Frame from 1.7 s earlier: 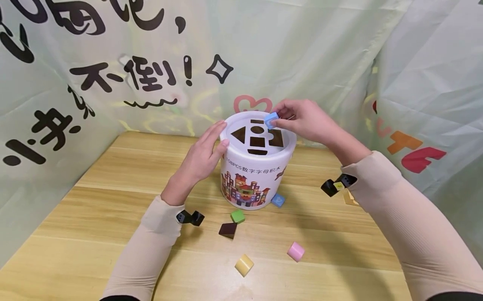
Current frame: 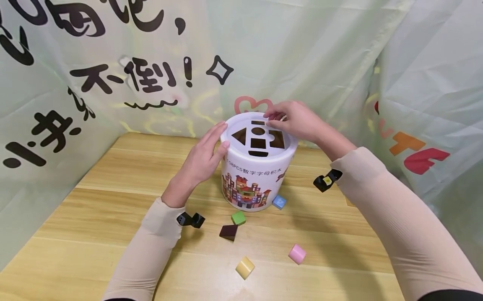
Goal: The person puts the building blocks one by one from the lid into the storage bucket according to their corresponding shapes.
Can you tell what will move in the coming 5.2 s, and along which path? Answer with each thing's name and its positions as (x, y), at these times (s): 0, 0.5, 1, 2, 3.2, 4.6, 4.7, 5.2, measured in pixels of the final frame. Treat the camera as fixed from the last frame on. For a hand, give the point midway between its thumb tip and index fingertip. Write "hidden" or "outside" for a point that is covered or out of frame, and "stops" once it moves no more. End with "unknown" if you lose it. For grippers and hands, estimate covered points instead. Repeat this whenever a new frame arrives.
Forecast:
blue square block: (279, 202) (279, 202) (279, 202) (279, 202) (279, 203) (284, 197) (285, 195) (291, 187)
right hand: (270, 121) (278, 130) (298, 139) (299, 176) (283, 203) (286, 198) (287, 196) (294, 186)

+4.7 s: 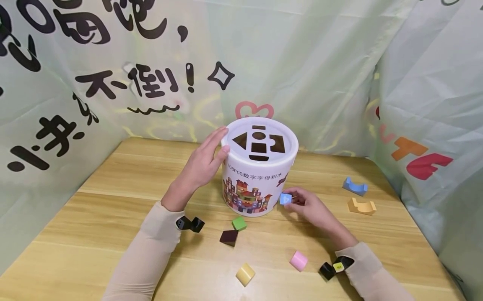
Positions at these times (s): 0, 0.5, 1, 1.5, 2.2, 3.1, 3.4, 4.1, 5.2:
blue square block: (285, 199) (291, 191) (301, 178) (307, 154) (294, 131) (270, 118) (262, 120) hidden hidden
right hand: (287, 200) (295, 190) (305, 175) (312, 153) (296, 129) (274, 115) (265, 117) (261, 120) (287, 139)

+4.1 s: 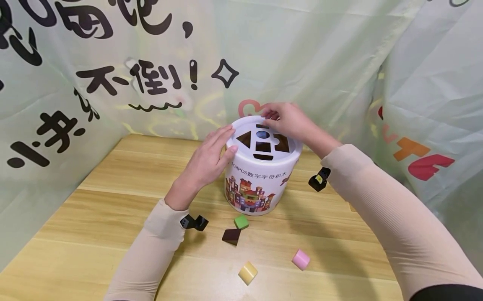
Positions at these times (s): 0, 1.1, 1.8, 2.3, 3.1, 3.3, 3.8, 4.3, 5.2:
pink half-cylinder block: (301, 259) (301, 259) (301, 259) (301, 259) (301, 259) (301, 259) (303, 258) (301, 254) (297, 238)
right hand: (266, 119) (292, 139) (311, 166) (309, 206) (303, 244) (302, 251) (301, 259) (302, 259) (300, 242)

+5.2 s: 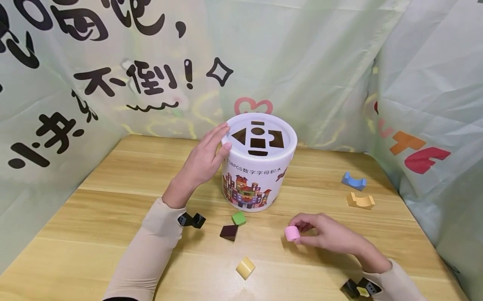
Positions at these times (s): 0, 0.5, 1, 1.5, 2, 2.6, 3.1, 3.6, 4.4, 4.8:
pink half-cylinder block: (292, 233) (293, 216) (287, 199) (285, 188) (278, 171) (275, 153) (266, 146) (255, 147) hidden hidden
right hand: (295, 237) (296, 220) (291, 204) (288, 193) (280, 176) (277, 157) (266, 148) (256, 148) (263, 153) (266, 153)

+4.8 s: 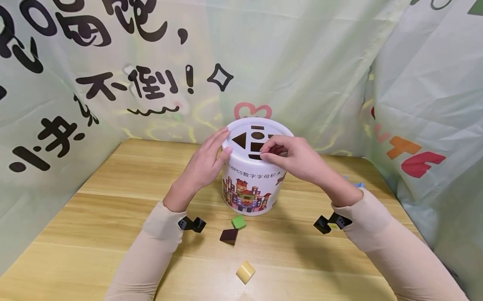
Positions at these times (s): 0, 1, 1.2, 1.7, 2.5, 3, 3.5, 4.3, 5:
yellow half-cylinder block: (245, 272) (245, 272) (245, 272) (245, 272) (245, 272) (245, 272) (246, 272) (246, 262) (253, 237)
right hand: (266, 157) (271, 194) (266, 208) (256, 230) (249, 255) (248, 263) (249, 276) (252, 263) (256, 240)

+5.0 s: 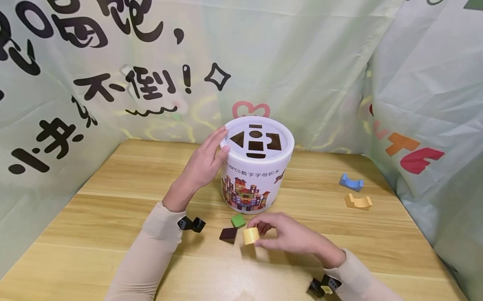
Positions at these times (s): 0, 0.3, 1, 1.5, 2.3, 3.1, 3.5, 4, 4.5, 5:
yellow half-cylinder block: (251, 236) (254, 228) (256, 210) (259, 199) (266, 156) (257, 150) (257, 151) hidden hidden hidden
right hand: (255, 239) (258, 232) (259, 213) (262, 202) (269, 157) (258, 151) (258, 152) (258, 152) (268, 152) (273, 172)

